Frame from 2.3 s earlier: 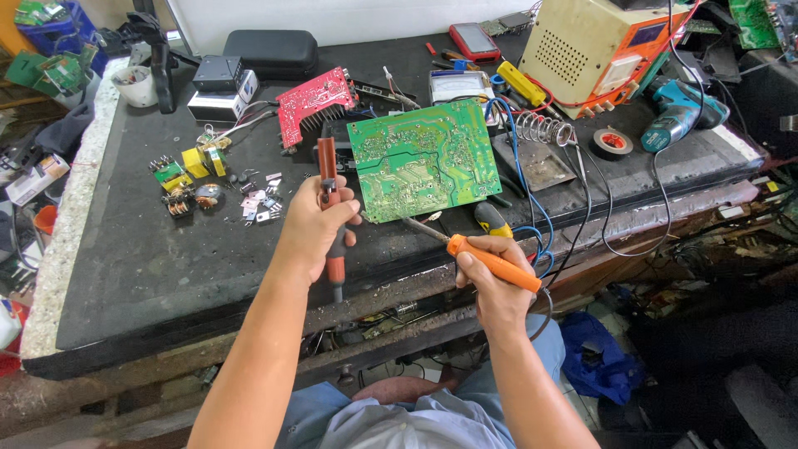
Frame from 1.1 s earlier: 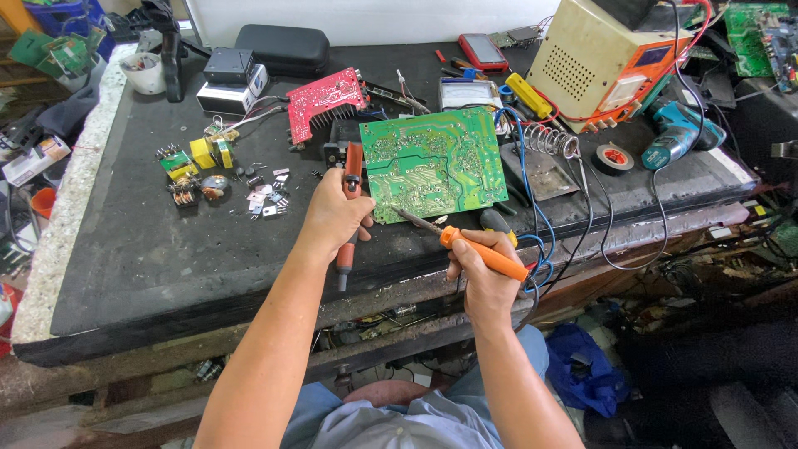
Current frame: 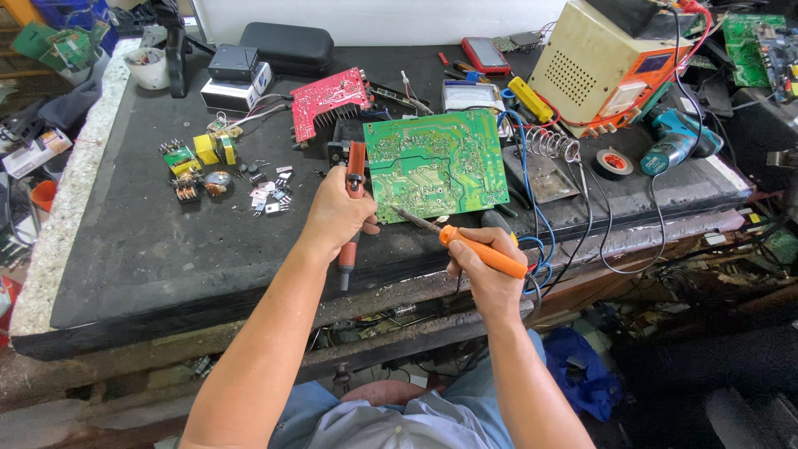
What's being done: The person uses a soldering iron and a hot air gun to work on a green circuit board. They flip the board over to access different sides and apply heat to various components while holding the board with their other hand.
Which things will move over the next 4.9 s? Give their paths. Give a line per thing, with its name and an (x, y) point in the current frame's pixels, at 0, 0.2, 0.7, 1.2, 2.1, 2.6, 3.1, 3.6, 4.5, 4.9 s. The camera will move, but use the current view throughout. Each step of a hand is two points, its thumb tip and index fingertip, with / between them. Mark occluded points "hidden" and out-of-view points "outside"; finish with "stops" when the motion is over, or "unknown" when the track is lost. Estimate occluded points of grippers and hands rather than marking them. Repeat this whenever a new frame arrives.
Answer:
orange soldering iron: (471, 246) (470, 244) (472, 242) (465, 248) (471, 248) (471, 247) (472, 249) (511, 267) (477, 249) (476, 249)
red and black desoldering pump: (352, 213) (352, 214) (334, 206) (338, 158) (351, 202) (338, 159) (353, 156) (338, 248) (346, 223) (346, 225)
left hand: (372, 206)/(364, 182) (372, 206)/(366, 182) (342, 171)/(343, 169) (354, 151)/(350, 132) (352, 187)/(378, 176) (353, 150)/(351, 145) (366, 149)/(370, 147) (274, 254)/(364, 277) (367, 209)/(361, 184) (365, 210)/(361, 187)
right hand: (456, 244)/(463, 227) (456, 243)/(463, 226) (454, 239)/(463, 225) (446, 245)/(457, 231) (454, 246)/(463, 231) (454, 243)/(463, 230) (455, 243)/(464, 230) (494, 259)/(503, 250) (459, 241)/(468, 231) (460, 238)/(468, 231)

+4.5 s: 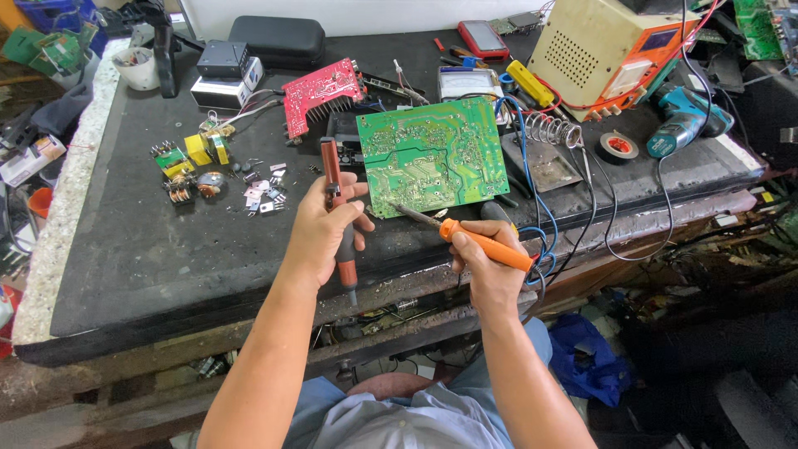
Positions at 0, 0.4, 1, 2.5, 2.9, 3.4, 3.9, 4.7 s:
orange soldering iron: (474, 241) (474, 241) (464, 245) (466, 250) (453, 214) (454, 188) (495, 223) (467, 242)
red and black desoldering pump: (339, 220) (338, 222) (338, 221) (320, 204) (312, 220) (320, 222) (322, 215) (328, 142)
left hand: (360, 205)/(353, 179) (357, 205)/(353, 182) (358, 208)/(356, 191) (332, 187)/(333, 167) (323, 196)/(328, 193) (337, 209)/(338, 202) (343, 206)/(342, 193) (341, 135)/(342, 124)
right hand: (456, 234)/(464, 223) (457, 231)/(465, 223) (446, 241)/(456, 227) (446, 250)/(459, 231) (430, 206)/(447, 199) (428, 182)/(445, 175) (477, 212)/(489, 204) (449, 235)/(456, 224)

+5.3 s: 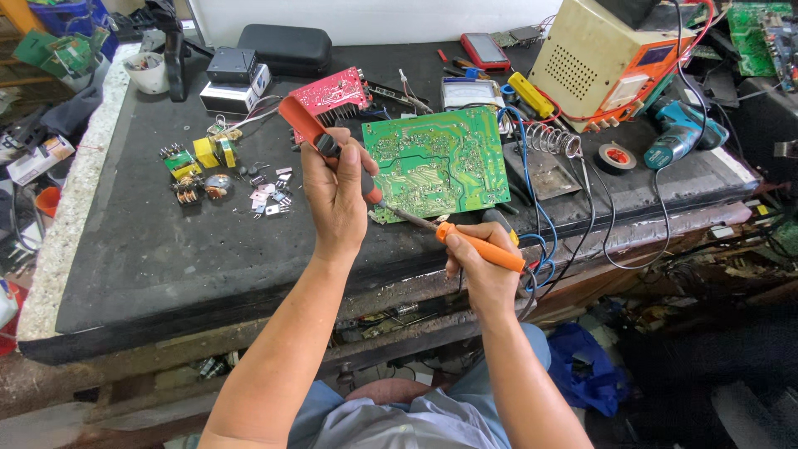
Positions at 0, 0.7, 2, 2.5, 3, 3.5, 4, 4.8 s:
orange soldering iron: (468, 243) (468, 242) (483, 253) stops
red and black desoldering pump: (335, 153) (332, 158) (300, 199) (321, 177) (324, 177) (327, 181) (331, 183) (337, 183)
left hand: (349, 148)/(349, 138) (341, 154)/(346, 146) (316, 190)/(316, 175) (337, 172)/(335, 156) (341, 175)/(340, 158) (343, 178)/(342, 161) (351, 182)/(349, 167) (358, 182)/(355, 168)
right hand: (450, 236)/(459, 227) (451, 236)/(459, 228) (467, 244)/(473, 234) (475, 249)/(481, 240) (473, 248)/(480, 240) (471, 249)/(477, 240) (470, 248)/(477, 238) (473, 245)/(482, 233)

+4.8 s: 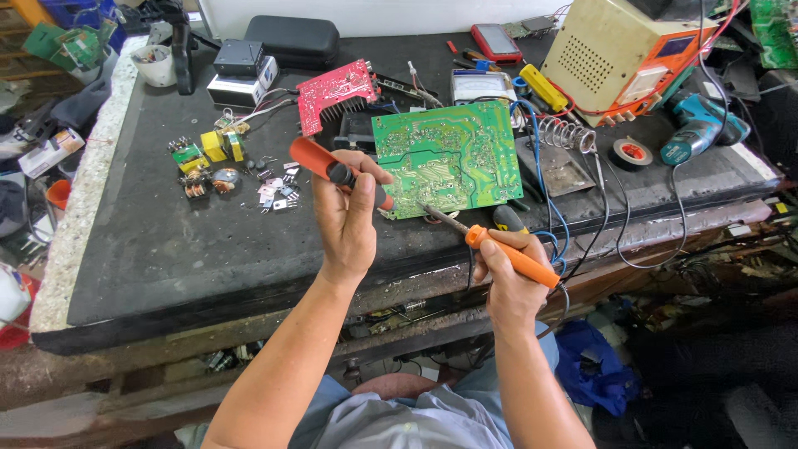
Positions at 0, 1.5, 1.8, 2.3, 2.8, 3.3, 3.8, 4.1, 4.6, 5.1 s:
orange soldering iron: (500, 251) (494, 249) (488, 242) (486, 242) (486, 241) (488, 241) (516, 256) (502, 248) (493, 241) (492, 244)
red and black desoldering pump: (347, 177) (334, 169) (344, 163) (348, 162) (352, 164) (356, 155) (386, 177) (343, 249) (328, 191) (349, 159)
left hand: (368, 176)/(366, 162) (349, 166)/(350, 146) (361, 161)/(361, 142) (363, 161)/(365, 143) (369, 165)/(373, 153) (371, 157)/(375, 144) (413, 186)/(425, 178) (313, 243)/(374, 278) (348, 190)/(351, 179) (367, 156)/(369, 145)
right hand: (484, 242)/(493, 230) (480, 240)/(487, 228) (473, 233)/(480, 223) (470, 237)/(477, 222) (469, 237)/(478, 222) (471, 236)/(479, 218) (502, 248)/(509, 235) (489, 238)/(495, 229) (479, 233)/(484, 223) (477, 235)/(484, 224)

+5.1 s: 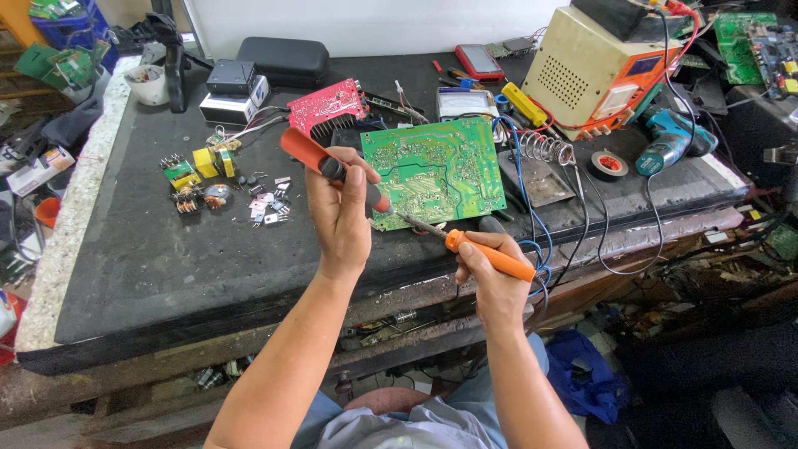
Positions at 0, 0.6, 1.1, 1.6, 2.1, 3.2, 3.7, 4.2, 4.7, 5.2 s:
orange soldering iron: (479, 252) (476, 252) (478, 248) (477, 247) (477, 249) (513, 178) (555, 147) (526, 158) (509, 122) (507, 114)
red and black desoldering pump: (339, 172) (343, 178) (353, 179) (342, 169) (357, 167) (263, 216) stops
large green circuit board: (433, 173) (433, 173) (433, 173) (433, 173) (433, 173) (431, 172) (441, 139) (423, 175) (423, 163) (424, 163)
left hand: (356, 169)/(358, 159) (361, 176)/(365, 168) (368, 178)/(371, 169) (358, 166)/(362, 158) (369, 169)/(374, 162) (376, 206)/(361, 179) (353, 162)/(358, 135) (361, 160)/(350, 153) (349, 130)/(356, 111) (378, 149)/(367, 120)
right hand: (464, 244)/(470, 233) (459, 248)/(466, 234) (462, 246)/(468, 229) (458, 245)/(467, 228) (460, 247)/(469, 230) (486, 199)/(501, 158) (506, 162)/(532, 121) (483, 164)/(507, 132) (462, 137)/(493, 98) (460, 127)/(491, 89)

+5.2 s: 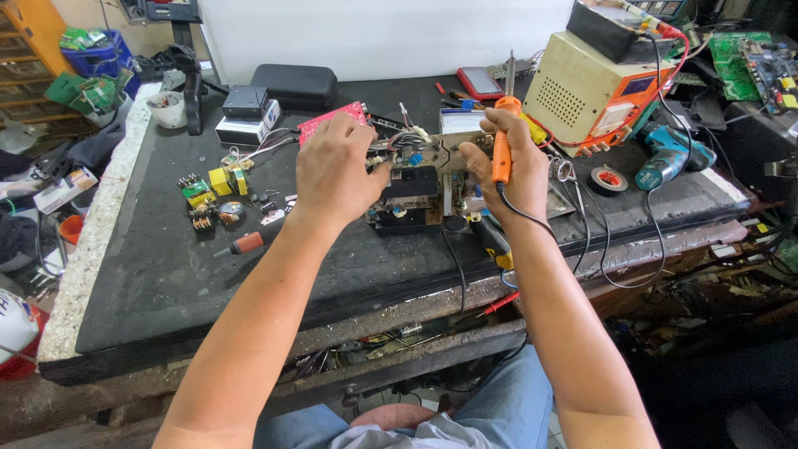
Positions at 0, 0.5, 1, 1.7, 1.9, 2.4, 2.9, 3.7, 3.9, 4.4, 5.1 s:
orange soldering iron: (504, 135) (505, 142) (505, 143) (506, 147) (509, 150) (511, 149) (512, 150) (508, 145) (506, 147) stops
left hand: (383, 168)/(372, 141) (383, 163)/(377, 146) (379, 164)/(374, 150) (385, 182)/(371, 170) (392, 188)/(374, 169) (372, 182)/(378, 162) (383, 190)/(381, 173) (383, 185)/(375, 148) (381, 174)/(371, 149) (383, 176)/(370, 159) (382, 181)/(374, 164)
right hand: (460, 147)/(488, 111) (459, 156)/(490, 120) (465, 155)/(490, 120) (474, 162)/(492, 126) (474, 162)/(496, 126) (475, 156)/(500, 124) (472, 162)/(499, 131) (464, 152)/(495, 125) (460, 153)/(496, 126) (464, 160)/(493, 130) (463, 161)/(498, 130)

